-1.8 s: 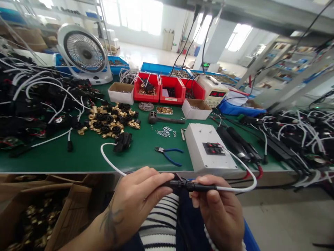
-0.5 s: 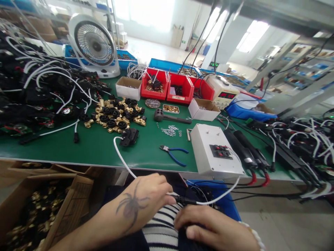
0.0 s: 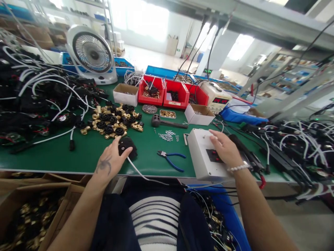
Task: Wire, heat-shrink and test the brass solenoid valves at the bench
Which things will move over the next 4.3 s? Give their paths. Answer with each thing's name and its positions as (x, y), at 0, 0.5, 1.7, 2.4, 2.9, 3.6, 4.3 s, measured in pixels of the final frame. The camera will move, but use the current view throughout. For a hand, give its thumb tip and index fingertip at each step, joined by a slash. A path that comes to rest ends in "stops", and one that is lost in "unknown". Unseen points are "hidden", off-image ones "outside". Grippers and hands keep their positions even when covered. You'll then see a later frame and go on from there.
black valve actuator with white cable: (127, 147) (152, 155) (158, 176) (143, 154) (142, 155) (142, 155) (147, 156)
brass valve body with black collar: hidden hidden hidden hidden (124, 136) (165, 180) (169, 190)
left hand: (129, 146)/(121, 137) (152, 165)/(148, 144) (153, 182)/(146, 159) (144, 161)/(146, 147) (127, 139)/(127, 131) (176, 189)/(168, 167) (154, 159)/(145, 148)
right hand: (210, 136)/(207, 133) (208, 136)/(203, 138) (207, 137)/(204, 139) (210, 136)/(207, 137) (199, 158)/(195, 152) (172, 186)/(163, 172) (173, 190)/(169, 176)

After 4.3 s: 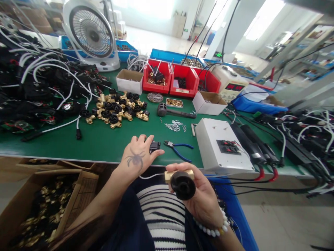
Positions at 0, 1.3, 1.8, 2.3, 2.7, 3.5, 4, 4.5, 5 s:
black valve actuator with white cable: (153, 146) (165, 150) (170, 149) (175, 152) (157, 145) (156, 146) (157, 148) (160, 150) (159, 151)
brass valve body with black collar: (181, 181) (169, 172) (177, 175) (182, 178) (161, 157) (160, 158) (162, 162) (164, 169) (165, 171)
small metal retaining clip: hidden hidden hidden hidden hidden (170, 119) (168, 135) (164, 153) (161, 154)
left hand: (161, 150)/(151, 138) (160, 161)/(163, 125) (176, 181)/(164, 140) (180, 182)/(168, 145) (162, 160)/(154, 140) (162, 162)/(153, 139) (162, 166)/(153, 139) (164, 172)/(156, 140) (166, 175)/(158, 141)
right hand: (186, 182)/(180, 167) (174, 174)/(171, 158) (197, 167)/(180, 153) unknown

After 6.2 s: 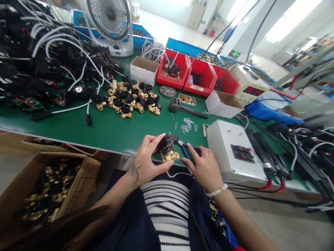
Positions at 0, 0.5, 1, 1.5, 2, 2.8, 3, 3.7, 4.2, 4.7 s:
brass valve body with black collar: (171, 156) (169, 157) (169, 158) (170, 157) (170, 157) (170, 157) (171, 157) (172, 158) (178, 156) (177, 160)
blue-handled cutting pliers: (186, 149) (246, 131) (190, 154) (257, 128) (200, 148) (191, 152) (236, 137) (218, 149) (169, 160) (167, 166)
left hand: (171, 160)/(167, 134) (169, 161)/(167, 135) (169, 162)/(167, 135) (170, 161)/(169, 135) (171, 162)/(169, 135) (171, 162)/(170, 134) (171, 162)/(169, 135) (171, 162)/(169, 135) (171, 163)/(172, 149) (176, 167)/(173, 150)
right hand: (184, 157)/(188, 145) (212, 145)/(215, 136) (196, 154)/(194, 148) (214, 140)/(215, 134) (205, 146)/(205, 143) (198, 153)/(196, 150) (208, 144)/(207, 140) (203, 148)/(199, 145) (182, 149)/(171, 149) (182, 154)/(169, 152)

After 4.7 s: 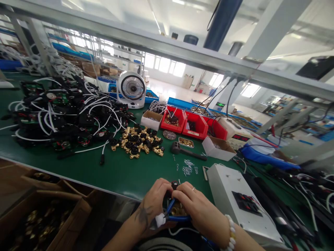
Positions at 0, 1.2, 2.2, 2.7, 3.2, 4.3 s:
blue-handled cutting pliers: (169, 215) (211, 201) (237, 199) (189, 201) (227, 192) (232, 190)
left hand: (179, 218)/(174, 195) (175, 209)/(171, 197) (174, 209)/(169, 197) stops
right hand: (183, 201)/(171, 198) (208, 200)/(205, 197) (210, 195)/(207, 191) (201, 200)/(196, 196) (209, 193)/(207, 189) (210, 189)/(209, 186)

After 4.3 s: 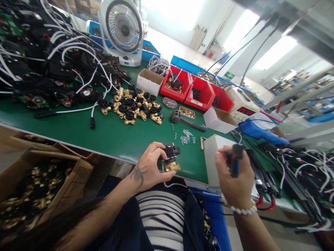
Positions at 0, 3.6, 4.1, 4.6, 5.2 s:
brass valve body with black collar: (173, 167) hidden (170, 161) (174, 163) (174, 164)
blue-handled cutting pliers: (235, 158) hidden (182, 164) (202, 162) (218, 160)

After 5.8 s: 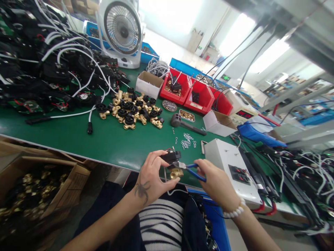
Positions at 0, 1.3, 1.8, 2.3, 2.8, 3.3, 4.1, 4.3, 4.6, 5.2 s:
black valve actuator with white cable: (171, 157) (168, 151) (199, 170) (208, 174) (205, 183) (203, 188) (202, 193) (201, 191) (200, 190) (201, 184)
brass valve body with black collar: (176, 173) (173, 166) (201, 194) (206, 204) (207, 217) (209, 222) stops
blue-handled cutting pliers: (191, 169) (185, 162) (189, 163) (195, 165) (204, 168) stops
small metal retaining clip: hidden (171, 158) (200, 183) (206, 191) (204, 203) (206, 210) (204, 209) (204, 209) (204, 209) (203, 204)
left hand: (175, 174)/(169, 166) (173, 169)/(167, 154) (194, 184)/(198, 183) (198, 176)/(192, 157) (203, 175)/(199, 170) (212, 191)/(199, 174) (221, 218)/(199, 176) (217, 208)/(197, 174) (206, 187)/(195, 172) (196, 178)/(197, 173)
right hand: (202, 169)/(196, 168) (185, 167)/(193, 157) (206, 179)/(201, 157) (216, 194)/(213, 164) (227, 149)/(225, 147) (225, 146)/(223, 147) (226, 146)/(224, 147) (227, 145)/(224, 148) (228, 146)/(225, 148) (229, 144)/(227, 150)

